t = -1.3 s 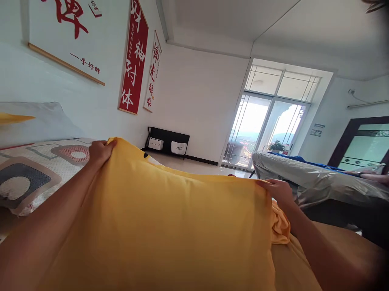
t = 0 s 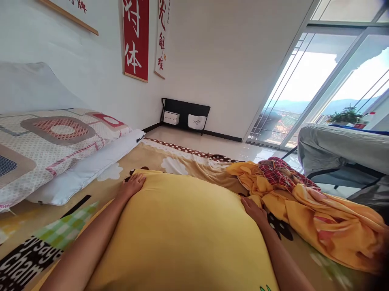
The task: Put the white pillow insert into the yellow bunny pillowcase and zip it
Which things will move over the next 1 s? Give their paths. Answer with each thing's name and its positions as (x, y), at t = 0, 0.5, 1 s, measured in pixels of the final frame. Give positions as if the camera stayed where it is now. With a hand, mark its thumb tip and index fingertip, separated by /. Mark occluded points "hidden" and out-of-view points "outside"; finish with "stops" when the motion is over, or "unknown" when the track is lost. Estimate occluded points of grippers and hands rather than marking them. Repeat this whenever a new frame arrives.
pillow in yellow bunny pillowcase: (184, 242) (187, 246) (190, 254)

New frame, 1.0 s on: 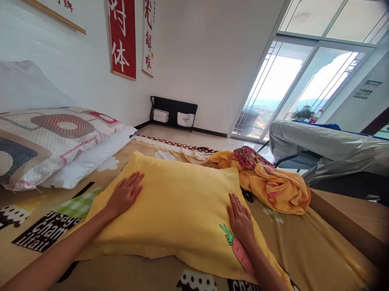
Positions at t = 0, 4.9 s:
pillow in yellow bunny pillowcase: (179, 210) (175, 216)
left hand: (140, 186)/(143, 175) (134, 158)/(134, 149)
right hand: (229, 206)/(230, 194) (232, 182)/(231, 179)

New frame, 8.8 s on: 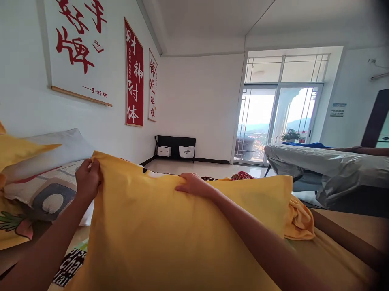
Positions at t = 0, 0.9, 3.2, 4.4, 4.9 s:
pillow in yellow bunny pillowcase: (182, 238) (185, 248) (185, 245) (180, 235) (178, 241)
left hand: (98, 161)/(99, 164) (172, 185)/(159, 187) (102, 172)/(102, 170) unknown
right hand: (176, 187)/(178, 182) (205, 185)/(212, 194) (297, 193)/(303, 199) (267, 262)/(272, 279) (293, 285)/outside

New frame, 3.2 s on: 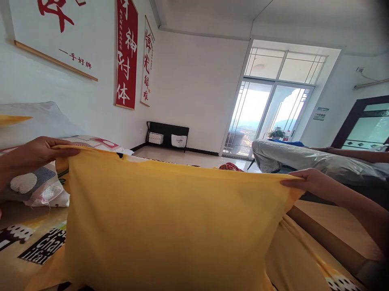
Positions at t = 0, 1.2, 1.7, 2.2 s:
pillow in yellow bunny pillowcase: (170, 226) (166, 217) (164, 222) (160, 223)
right hand: (279, 183)/(282, 188) (242, 239)/(243, 252) (259, 257)/(261, 266) (230, 211)/(231, 210)

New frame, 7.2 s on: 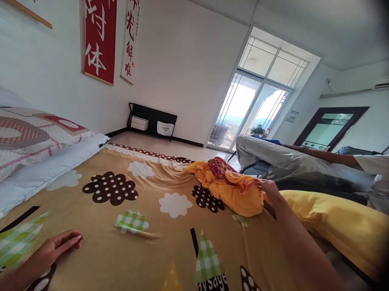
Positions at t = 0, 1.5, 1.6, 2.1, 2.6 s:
empty orange-yellow printed pillowcase: (242, 194) (121, 201) (120, 193) (185, 199) (190, 247)
left hand: (81, 233)/(82, 240) (135, 103)/(141, 107) (118, 96)/(124, 100) (146, 120)/(155, 129) (207, 145)/(220, 154)
right hand: (254, 174)/(252, 177) (168, 189)/(169, 190) (185, 178)/(183, 179) (238, 157)/(235, 158) (199, 167)/(185, 131)

